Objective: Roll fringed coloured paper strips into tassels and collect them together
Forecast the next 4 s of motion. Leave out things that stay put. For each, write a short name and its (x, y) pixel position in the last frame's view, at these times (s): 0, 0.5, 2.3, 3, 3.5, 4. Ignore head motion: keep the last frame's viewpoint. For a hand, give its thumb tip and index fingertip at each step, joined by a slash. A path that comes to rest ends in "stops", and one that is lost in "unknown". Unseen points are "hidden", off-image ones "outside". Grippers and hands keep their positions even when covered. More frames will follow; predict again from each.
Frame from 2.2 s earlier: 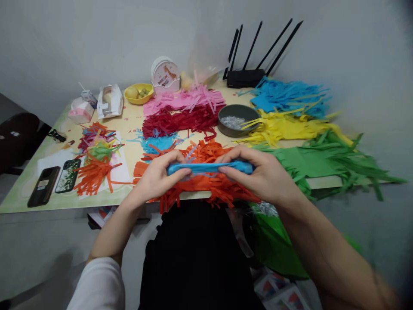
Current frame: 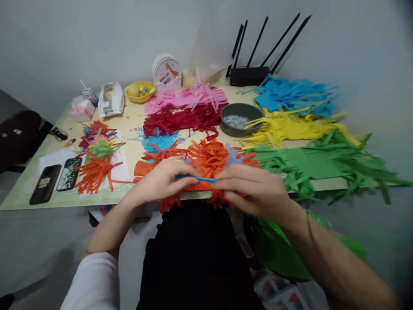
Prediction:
blue fringed paper strip: (205, 180) (202, 174) (206, 176) (202, 185) (198, 194) (190, 198)
small clear plastic fastener: hidden hidden hidden hidden (214, 156) (190, 178)
left hand: (198, 180)/(200, 180) (192, 172)/(204, 171) (202, 166)/(200, 183) (202, 172)/(199, 186) (194, 175)/(193, 187) (189, 181)/(191, 190)
right hand: (224, 186)/(210, 193) (200, 178)/(203, 185) (235, 108)/(231, 111) (239, 111)/(237, 110) (216, 150)/(216, 152) (195, 174)/(196, 176)

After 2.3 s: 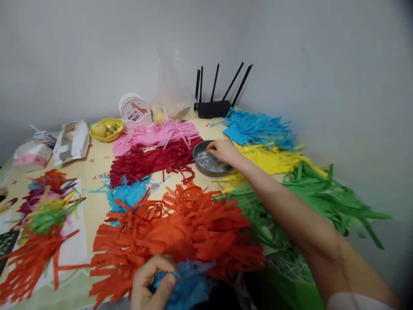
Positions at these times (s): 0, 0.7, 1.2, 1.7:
blue fringed paper strip: (181, 281) (178, 293) outside outside
small clear plastic fastener: hidden hidden (189, 242) (161, 280)
left hand: (172, 270)/(175, 285) (176, 273)/(177, 285) (165, 281)/(168, 291) (158, 290)/(165, 296)
right hand: (208, 151)/(205, 153) (212, 152)/(210, 151) (190, 236)/(191, 231) (166, 278)/(170, 270)

